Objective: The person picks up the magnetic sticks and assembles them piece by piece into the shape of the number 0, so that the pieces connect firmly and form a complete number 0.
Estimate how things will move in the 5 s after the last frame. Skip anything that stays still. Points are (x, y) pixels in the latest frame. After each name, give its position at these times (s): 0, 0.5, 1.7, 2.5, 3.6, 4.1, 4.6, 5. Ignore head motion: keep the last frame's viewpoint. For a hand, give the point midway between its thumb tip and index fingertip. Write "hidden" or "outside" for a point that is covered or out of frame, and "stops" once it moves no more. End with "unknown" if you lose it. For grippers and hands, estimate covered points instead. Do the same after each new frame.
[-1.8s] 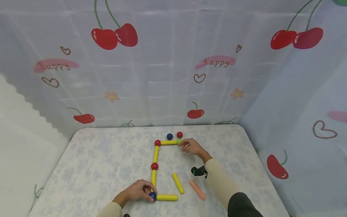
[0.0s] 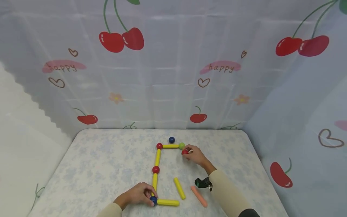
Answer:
red magnetic ball: (185, 153) (185, 175) (183, 200) stops
right hand: (184, 153) (183, 176) (183, 203) (182, 203) (175, 186) (173, 184) (177, 179) (179, 178)

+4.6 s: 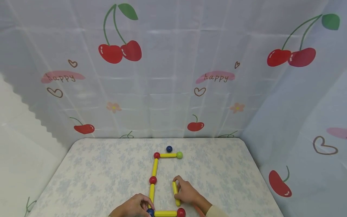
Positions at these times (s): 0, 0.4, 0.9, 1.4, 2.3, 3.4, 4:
right hand: (175, 190) (177, 189) (179, 189) (179, 190) (179, 190) (171, 150) (168, 149)

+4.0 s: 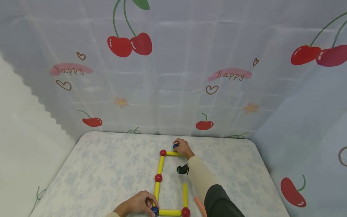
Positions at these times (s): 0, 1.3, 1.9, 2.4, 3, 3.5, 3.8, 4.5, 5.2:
blue magnetic ball: (176, 146) (184, 170) (187, 179) stops
right hand: (174, 147) (183, 169) (185, 178) (184, 178) (185, 179) (185, 178) (187, 177) (197, 198) (197, 201)

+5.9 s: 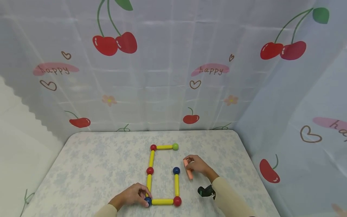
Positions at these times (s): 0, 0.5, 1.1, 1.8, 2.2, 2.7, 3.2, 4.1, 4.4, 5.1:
pink magnetic stick: (188, 169) (179, 158) (175, 157) stops
right hand: (186, 164) (179, 153) (177, 152) (176, 154) (176, 158) stops

